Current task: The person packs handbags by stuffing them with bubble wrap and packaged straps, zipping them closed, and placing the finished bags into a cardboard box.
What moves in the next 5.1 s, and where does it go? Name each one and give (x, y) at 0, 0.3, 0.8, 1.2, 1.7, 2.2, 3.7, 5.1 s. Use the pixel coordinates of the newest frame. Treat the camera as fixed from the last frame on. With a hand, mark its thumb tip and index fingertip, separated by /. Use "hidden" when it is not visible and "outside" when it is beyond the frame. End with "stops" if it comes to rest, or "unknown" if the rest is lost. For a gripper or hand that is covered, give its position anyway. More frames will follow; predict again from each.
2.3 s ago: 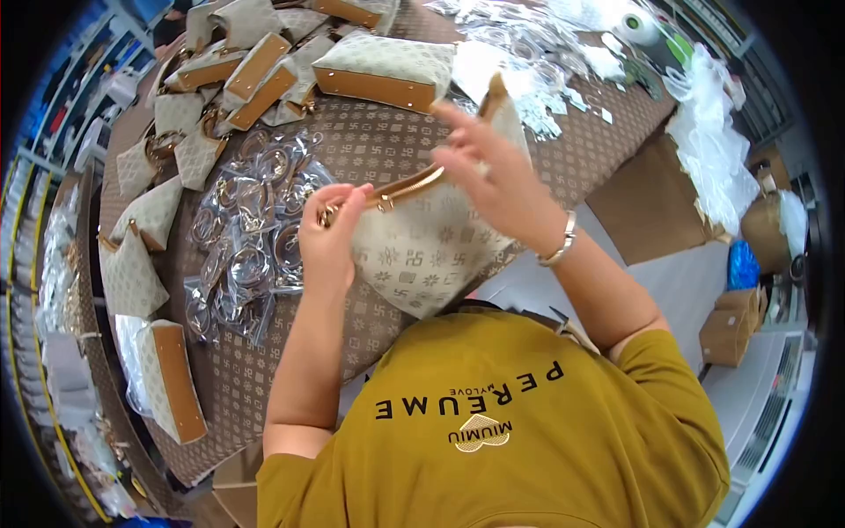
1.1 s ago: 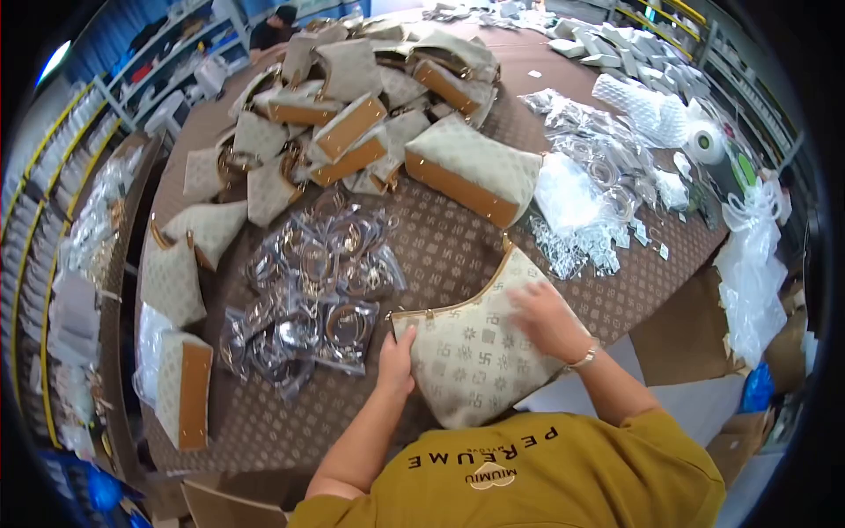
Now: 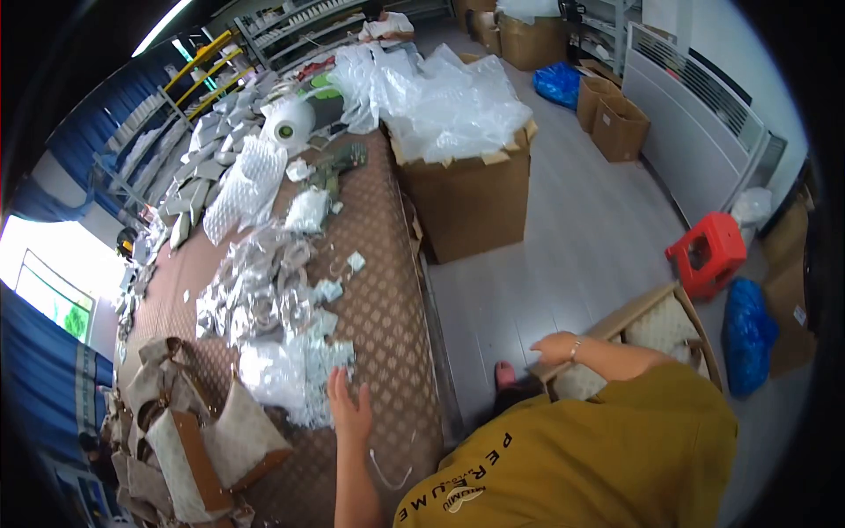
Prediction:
clear bubble wrap sheet: (429, 99) (429, 99) (429, 99) (429, 99) (412, 109) (425, 136) (435, 115) hidden
left hand: (361, 389)/(342, 370) (397, 273)/(381, 255) (318, 173)/(306, 165) (343, 106)/(339, 106) (430, 130)/(416, 119) (439, 165)/(428, 161) (443, 152)/(434, 148) (457, 497)/(449, 522)
right hand: (540, 361)/(534, 352) (572, 286)/(568, 276) (547, 224)/(546, 218) (504, 102)/(501, 84) (441, 97)/(444, 88) (458, 120)/(460, 122) (484, 132)/(485, 120) (351, 416)/(335, 439)

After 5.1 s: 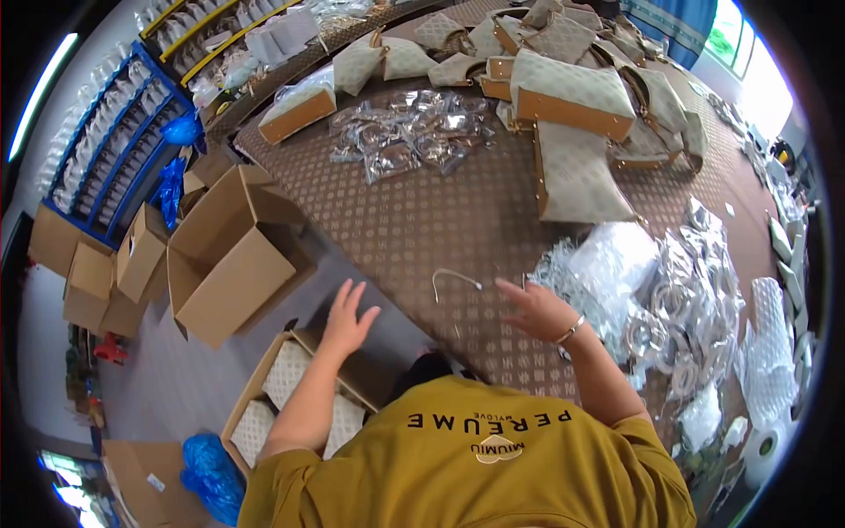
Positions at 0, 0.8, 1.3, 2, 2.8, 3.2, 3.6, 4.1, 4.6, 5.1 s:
pile of plastic-packaged straps: (409, 132) (390, 122) (391, 135) (405, 172) (389, 168) stops
beige patterned handbag with tan trim: hidden hidden hidden hidden (351, 435) (330, 428) (333, 426) (440, 205) (412, 200) (423, 236)
left hand: (375, 312)/(364, 286) (379, 118)/(381, 112) (425, 113)/(424, 105) (443, 169)/(469, 157) (405, 210)/(426, 213) (419, 277)/(443, 291) (430, 227)/(450, 222) (382, 193)/(400, 188) (386, 194)/(399, 194) (389, 200)/(394, 202)
right hand: (509, 317)/(505, 282) (450, 127)/(457, 114) (433, 155)/(449, 147) (431, 242)/(454, 241) (341, 420)/(337, 415) (308, 449)/(312, 449) (277, 412)/(275, 417) (385, 229)/(391, 228) (349, 220)/(355, 223) (426, 248)/(432, 252)

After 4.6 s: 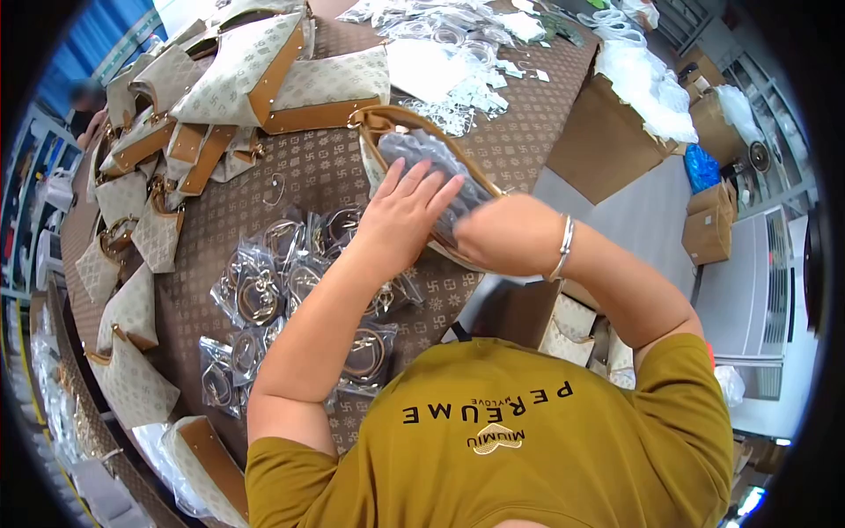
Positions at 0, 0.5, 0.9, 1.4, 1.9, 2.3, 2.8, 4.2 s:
beige patterned handbag with tan trim: (433, 191) (466, 186) (479, 212) (468, 186) (457, 193) (469, 201) (478, 203) (496, 198)
coiled brown strap in clear packet: hidden hidden hidden (374, 298) (464, 294) (487, 183) hidden hidden
left hand: (429, 224)/(450, 185) (443, 213)/(448, 203) (494, 248)/(494, 235) (426, 224)/(445, 196) (413, 214)/(431, 204) (438, 232)/(452, 225) (455, 195)/(459, 172) (417, 180)/(413, 164)
right hand: (487, 257)/(486, 251) (501, 161)/(502, 157) (502, 209)/(493, 202) (357, 280)/(364, 268) (492, 290)/(480, 260) (518, 175)/(507, 149) (487, 191)/(478, 187) (435, 151)/(430, 169)

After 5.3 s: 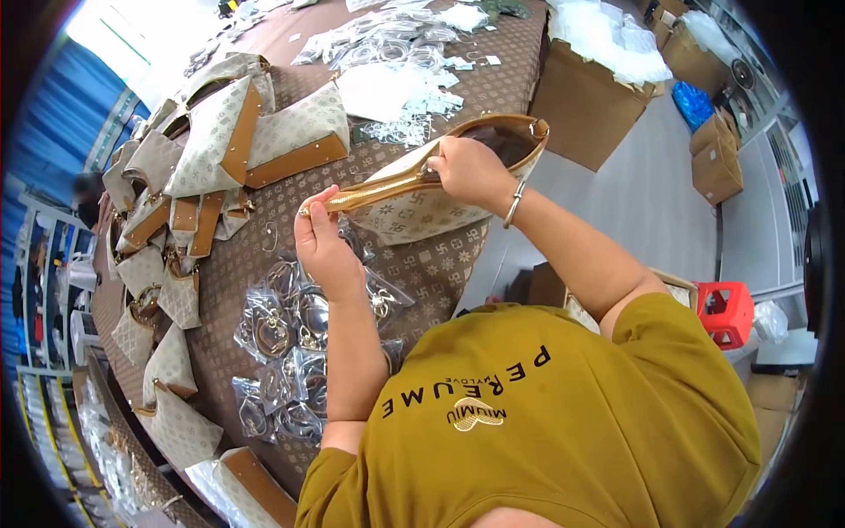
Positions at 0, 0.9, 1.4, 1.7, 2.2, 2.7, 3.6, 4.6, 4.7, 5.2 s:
beige patterned handbag with tan trim: (429, 189) (444, 177) (447, 179) (454, 176) (451, 184) (449, 184) (447, 188) (453, 196) stops
left hand: (310, 209)/(322, 195) (399, 179)/(373, 157) (410, 185)/(393, 155) (415, 186)/(399, 156) (417, 195)/(399, 176) (415, 190)/(401, 174) (411, 200)/(397, 181) (425, 175)/(420, 175) (424, 172)/(418, 173) (433, 167)/(426, 169)
right hand: (431, 164)/(447, 166) (429, 164)/(431, 165) (441, 175)/(438, 173) (440, 171)/(439, 158) (445, 193)/(446, 175) (433, 178)/(432, 176) (419, 172)/(427, 177) (462, 196)/(453, 189) (461, 198)/(454, 192) (431, 182)/(433, 183)

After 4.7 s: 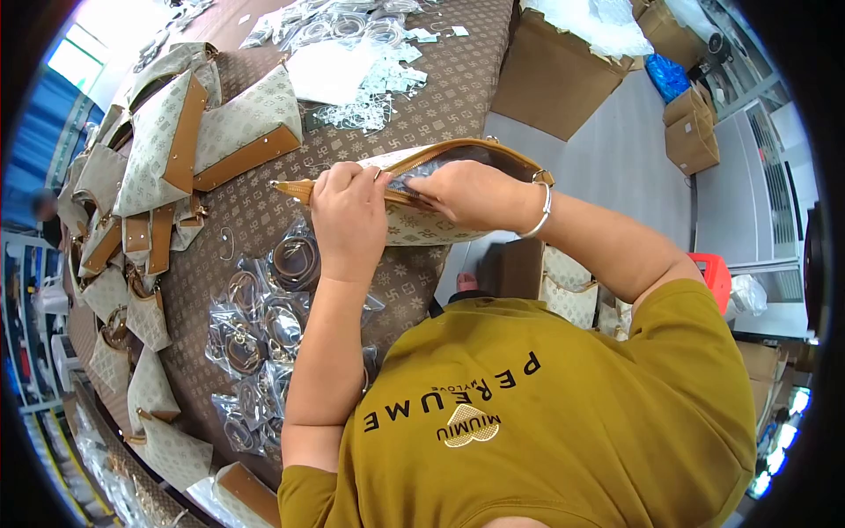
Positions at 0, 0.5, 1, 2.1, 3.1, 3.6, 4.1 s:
beige patterned handbag with tan trim: (422, 201) (426, 199) (425, 197) (445, 194) (445, 190) (426, 187) (386, 180)
left hand: (385, 176)/(378, 178) (396, 169)/(387, 171) (397, 190)/(379, 171) (405, 176)/(407, 145) (434, 194)/(408, 166) (402, 203)/(369, 179) (387, 179)/(338, 166)
right hand: (430, 201)/(421, 193) (394, 188)/(396, 185) (411, 164)/(415, 171) (436, 191)/(443, 192) (445, 165)/(459, 176) (514, 130)/(530, 142) (460, 158)/(475, 118)

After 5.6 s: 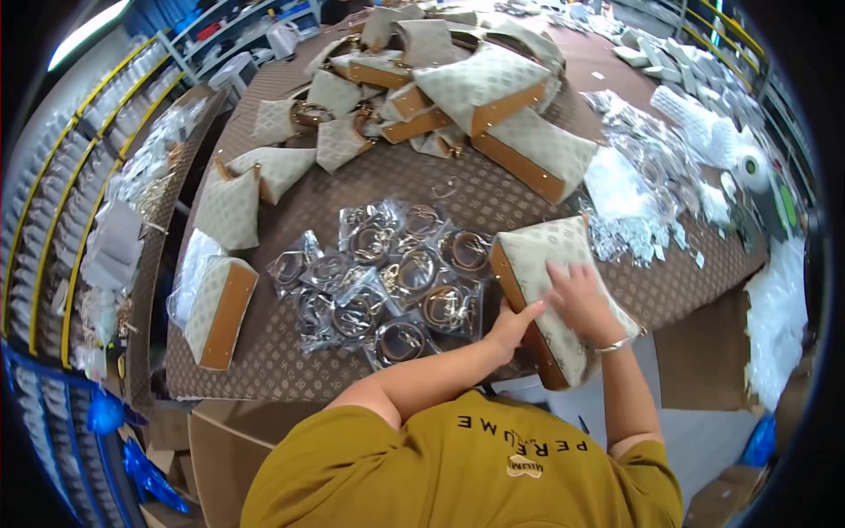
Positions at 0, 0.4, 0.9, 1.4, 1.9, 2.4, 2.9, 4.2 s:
beige patterned handbag with tan trim: (557, 297) (387, 142) hidden hidden hidden hidden hidden hidden
beige patterned handbag with tan trim: hidden hidden hidden (483, 516) (482, 516) (490, 519) outside hidden
left hand: (541, 308)/(526, 296) (319, 161)/(352, 155) (489, 332)/(505, 311) (527, 391)/(551, 373) (521, 386)/(541, 377) stops
right hand: (567, 284)/(571, 253) (642, 318)/(641, 311) (585, 466)/(586, 467) (492, 519)/(501, 521) (479, 519)/(477, 518) (501, 512)/(516, 507) outside unknown

